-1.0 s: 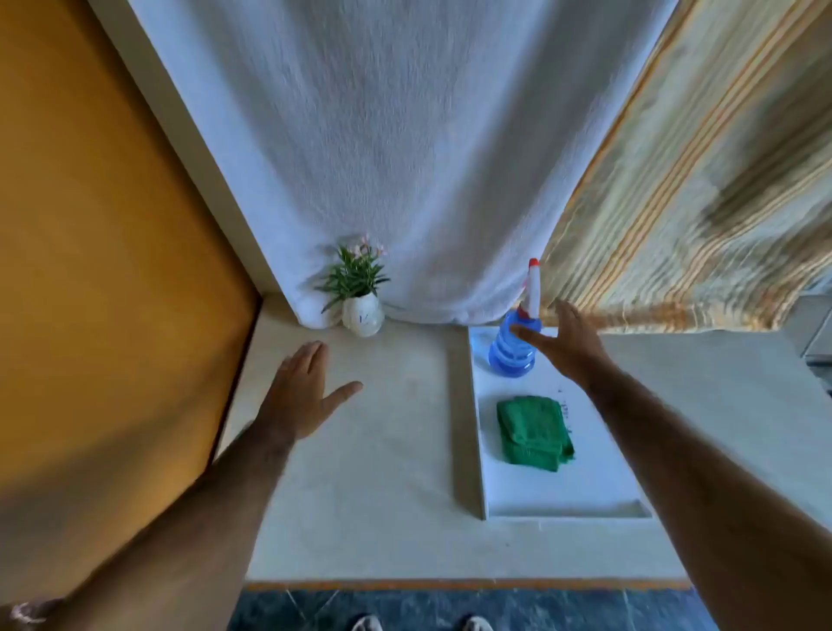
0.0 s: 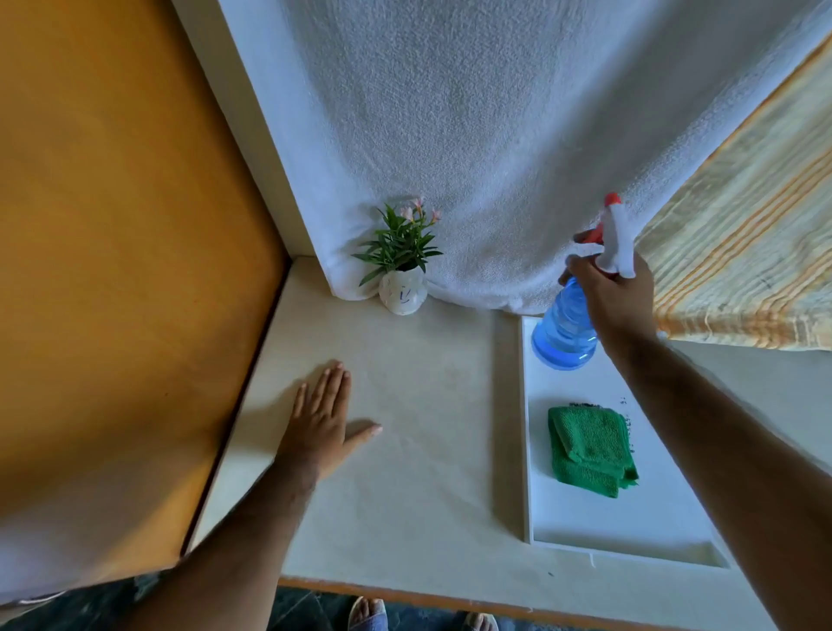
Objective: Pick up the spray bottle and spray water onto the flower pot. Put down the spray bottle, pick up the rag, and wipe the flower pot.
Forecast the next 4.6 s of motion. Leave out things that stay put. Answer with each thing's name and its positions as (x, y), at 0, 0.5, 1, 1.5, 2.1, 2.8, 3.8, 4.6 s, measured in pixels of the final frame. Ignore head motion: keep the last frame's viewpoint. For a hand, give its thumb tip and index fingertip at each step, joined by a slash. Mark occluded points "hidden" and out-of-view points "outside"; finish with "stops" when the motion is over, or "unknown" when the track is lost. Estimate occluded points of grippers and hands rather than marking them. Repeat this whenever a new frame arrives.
blue spray bottle: (581, 299) (462, 376) (445, 384) (446, 385) (461, 373) (589, 328) (595, 329) (595, 329)
green folded rag: (591, 448) (591, 448) (591, 448) (591, 448) (591, 448) (591, 448) (584, 442) (540, 381)
right hand: (574, 266)/(575, 247) (435, 320)/(438, 324) (404, 323)/(415, 338) (397, 317)/(418, 336) (445, 318)/(444, 321) (599, 273)/(611, 277) (554, 493)/(585, 423) (569, 415)/(555, 359)

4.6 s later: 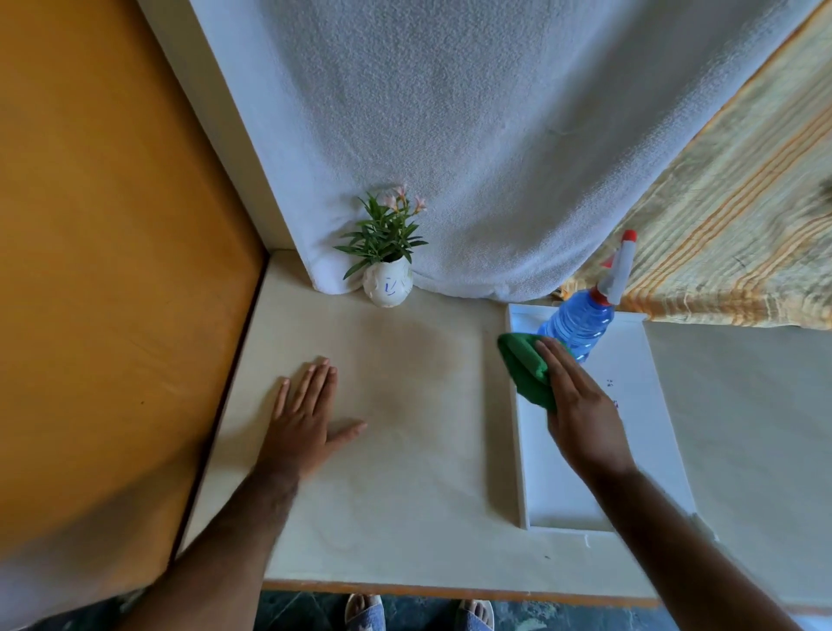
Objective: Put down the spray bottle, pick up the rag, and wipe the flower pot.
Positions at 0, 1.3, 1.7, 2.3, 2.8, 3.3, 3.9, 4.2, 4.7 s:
green folded rag: (530, 368) (371, 292) (366, 289) (370, 291) (365, 286) (379, 301) (405, 302) (496, 355) (574, 419)
right hand: (559, 400)/(545, 346) (399, 310)/(382, 289) (395, 302)/(378, 284) (402, 301)/(380, 285) (393, 296)/(371, 284) (408, 312)/(383, 298) (444, 319)/(412, 294) (529, 378)/(502, 339) (570, 453)/(572, 405)

